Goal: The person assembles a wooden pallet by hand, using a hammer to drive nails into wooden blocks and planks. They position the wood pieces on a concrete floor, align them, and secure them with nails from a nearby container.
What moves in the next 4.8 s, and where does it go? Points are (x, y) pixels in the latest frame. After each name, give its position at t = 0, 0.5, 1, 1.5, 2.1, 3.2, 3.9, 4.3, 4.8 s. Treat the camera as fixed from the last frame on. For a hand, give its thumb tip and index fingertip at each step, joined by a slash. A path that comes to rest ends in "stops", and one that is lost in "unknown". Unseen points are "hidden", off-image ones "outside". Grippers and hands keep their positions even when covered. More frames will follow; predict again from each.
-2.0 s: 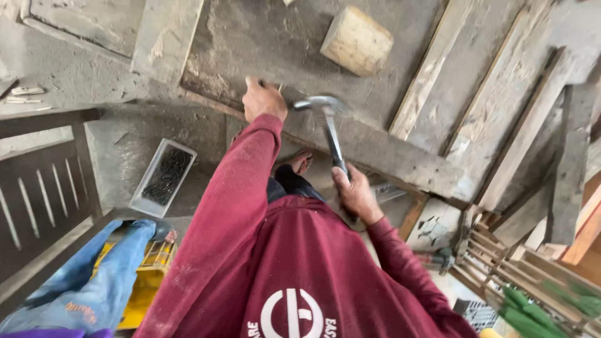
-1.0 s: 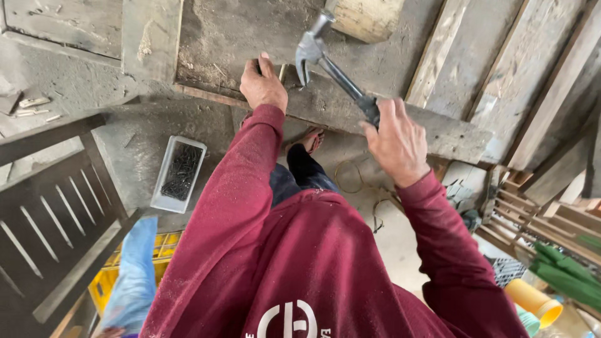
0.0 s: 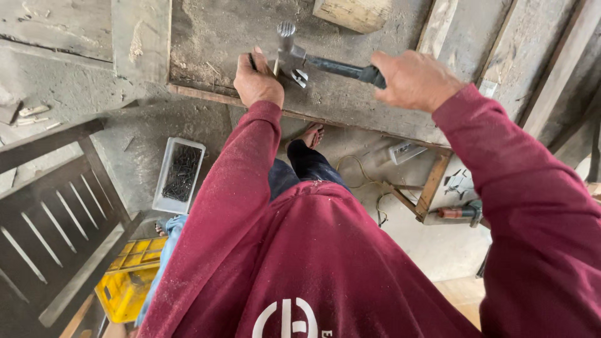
claw hammer with black grip: (340, 69) (334, 65) (441, 104) (466, 63) (365, 101) (471, 80) (528, 130) stops
wide weathered grey plank: (380, 103) (380, 103) (380, 103) (380, 103) (380, 103) (380, 103) (380, 103) (427, 125) (418, 128)
left hand: (256, 52)/(261, 65) (255, 46)/(257, 58) (248, 48)/(247, 60) (242, 50)/(241, 60) (230, 52)/(232, 65) (303, 127)/(302, 133) (299, 120)/(260, 112) (355, 148)/(360, 128) (357, 140)/(381, 77)
right hand: (377, 91)/(385, 75) (355, 103)/(365, 82) (426, 185)/(408, 150) (439, 133)/(415, 134) (368, 126)/(370, 134) (454, 102)/(466, 90) (382, 151)/(396, 134) (373, 141)/(405, 110) (399, 136)/(379, 119)

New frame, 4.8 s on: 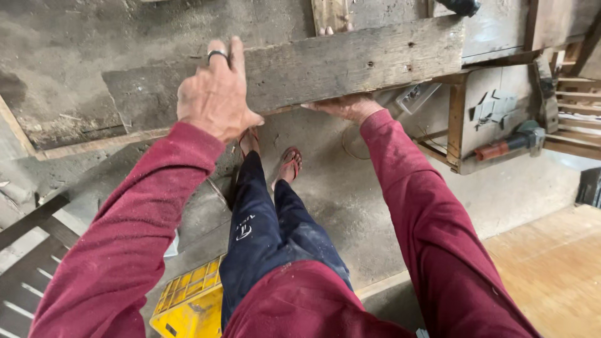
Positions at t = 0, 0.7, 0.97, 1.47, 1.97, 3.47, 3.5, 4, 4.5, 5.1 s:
wide weathered grey plank: (291, 73) (293, 70) (293, 70) (309, 64) (307, 67) hidden hidden (279, 70) (290, 65) (290, 64)
left hand: (261, 119)/(230, 32) (256, 113)/(231, 40) (293, 116)/(259, 31) (304, 104)/(286, 36) (309, 102)/(290, 32) unknown
right hand: (349, 78)/(314, 72) (316, 101)/(302, 86) (306, 105)/(314, 71) (316, 107)/(322, 80) (305, 112)/(323, 77) (226, 134)/(232, 122) (236, 135)/(241, 122) (307, 108)/(339, 77) (312, 94)/(301, 82) (303, 101)/(312, 72)

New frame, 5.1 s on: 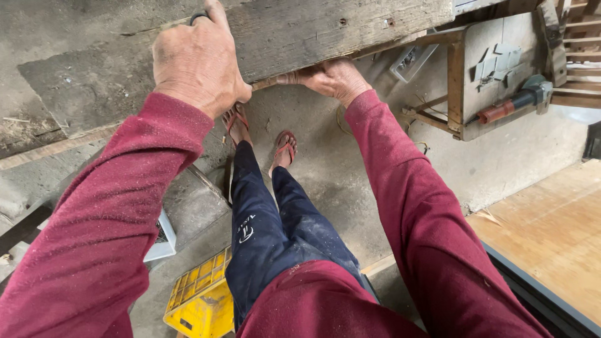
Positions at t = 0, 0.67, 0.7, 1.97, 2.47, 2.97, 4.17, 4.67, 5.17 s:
wide weathered grey plank: (252, 42) (252, 45) (252, 45) (240, 49) (243, 51) (241, 55) (222, 65) (227, 82) (222, 78)
left hand: (246, 88)/(203, 2) (247, 92)/outside (247, 92)/outside (146, 15)/(140, 16) (167, 30)/(167, 38) (162, 36)/(158, 41) (210, 103)/(220, 113) (210, 116)/(212, 120) (222, 119)/(154, 57)
right hand: (281, 84)/(289, 48) (279, 81)/(287, 46) (280, 82)/(289, 46) (281, 102)/(306, 60) (190, 134)/(188, 97) (194, 125)/(200, 116) (287, 89)/(245, 2) (285, 102)/(237, 23) (280, 100)/(234, 22)

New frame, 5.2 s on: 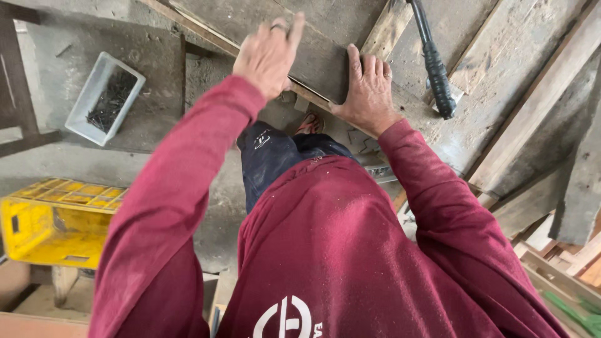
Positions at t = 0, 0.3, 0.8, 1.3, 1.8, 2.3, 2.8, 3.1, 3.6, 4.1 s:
wide weathered grey plank: (315, 61) (322, 56) (318, 52) (314, 55) (308, 63) (310, 66) (306, 73) (306, 84) (329, 88) (356, 95)
bunch of dark nails: hidden hidden hidden (314, 24) (319, 33) (323, 37) (314, 46) (318, 62) (324, 88) (337, 100)
left hand: (287, 83)/(293, 15) (279, 60)/(298, 13) (282, 77)/(299, 13) (299, 42)/(307, 18) (302, 49)/(306, 34) (303, 50)/(306, 33) (297, 56)/(300, 23) (306, 43)/(293, 23) (304, 70)/(306, 61) (323, 85)/(331, 83)
right hand: (331, 104)/(353, 42) (342, 97)/(357, 34) (340, 95)/(351, 32) (303, 53)/(321, 22) (311, 43)/(317, 28) (314, 45)/(317, 34) (307, 52)/(311, 37) (310, 71)/(315, 44) (320, 97)/(318, 64) (338, 100)/(333, 73)

